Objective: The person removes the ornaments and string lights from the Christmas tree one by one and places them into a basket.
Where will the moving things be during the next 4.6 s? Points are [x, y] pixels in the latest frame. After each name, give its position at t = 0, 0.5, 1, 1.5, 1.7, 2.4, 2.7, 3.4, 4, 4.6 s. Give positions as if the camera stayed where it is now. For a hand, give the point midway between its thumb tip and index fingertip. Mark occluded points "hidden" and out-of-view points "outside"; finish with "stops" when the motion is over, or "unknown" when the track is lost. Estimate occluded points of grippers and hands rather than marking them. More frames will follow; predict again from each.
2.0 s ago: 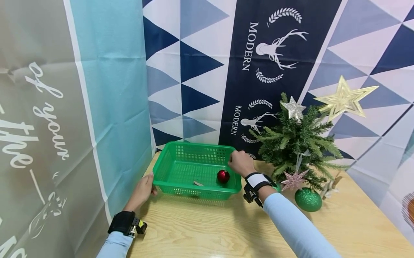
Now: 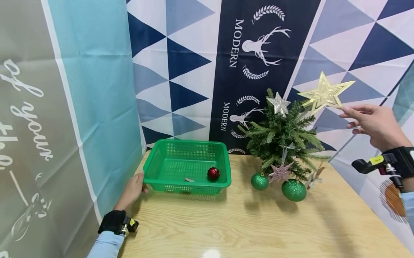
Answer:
large gold star tree topper: [325, 94] [324, 93] [324, 94] [325, 94] [328, 90] [326, 81] [309, 84] [276, 97] [255, 110] [243, 119]
right hand: [347, 107] [345, 107] [346, 108] [347, 106] [350, 103] [349, 97] [335, 99] [303, 108] [281, 117] [269, 124]

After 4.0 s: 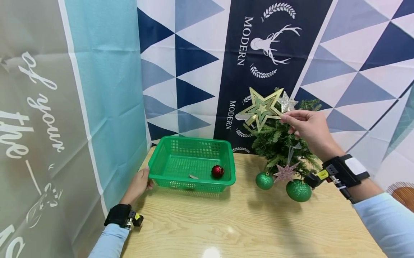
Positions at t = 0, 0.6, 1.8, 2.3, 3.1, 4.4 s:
large gold star tree topper: [262, 109] [250, 118] [232, 134] [228, 138] [220, 145] [208, 159]
right hand: [289, 117] [276, 123] [257, 138] [252, 142] [244, 147] [230, 161]

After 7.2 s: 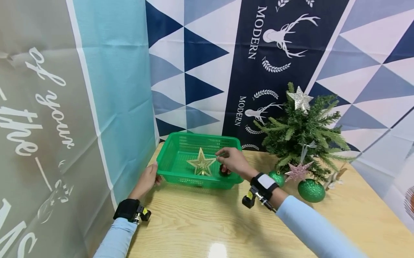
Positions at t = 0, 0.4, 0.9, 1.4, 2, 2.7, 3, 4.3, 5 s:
pink glitter star ornament: [298, 171] [298, 171] [298, 171] [298, 172] [300, 169] [303, 161] [301, 162] [273, 157] [261, 160]
right hand: [223, 157] [259, 144] [318, 140] [315, 147] [321, 142] [331, 135] [325, 133] [296, 130] [280, 135]

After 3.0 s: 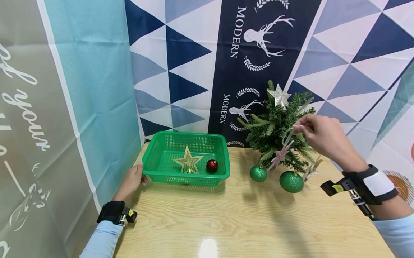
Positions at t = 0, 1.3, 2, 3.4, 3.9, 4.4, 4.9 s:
pink glitter star ornament: [281, 156] [255, 153] [244, 156] [221, 157] [211, 160] [205, 163] [201, 162]
right hand: [301, 128] [275, 126] [260, 131] [230, 135] [220, 137] [214, 137] [210, 136]

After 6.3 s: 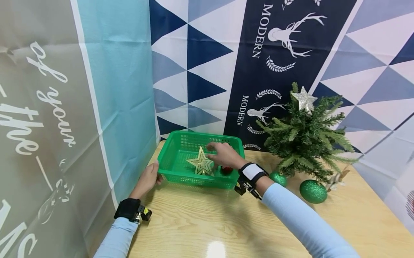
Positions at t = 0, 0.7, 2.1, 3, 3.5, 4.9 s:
silver glitter star ornament: [304, 100] [298, 97] [310, 92] [277, 104] [269, 108] [250, 121]
red ball ornament: [226, 169] [224, 156] stops
right hand: [213, 151] [297, 96] [333, 104] [301, 108] [292, 110] [270, 122]

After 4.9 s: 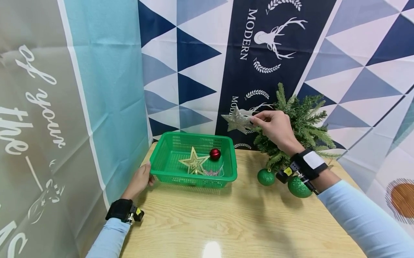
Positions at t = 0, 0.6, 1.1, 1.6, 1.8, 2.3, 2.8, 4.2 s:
silver glitter star ornament: [237, 120] [227, 129] [223, 133] [219, 136] [218, 138] [211, 142] [208, 145] [202, 156]
right hand: [257, 120] [247, 127] [243, 131] [239, 134] [237, 136] [231, 140] [226, 144] [216, 156]

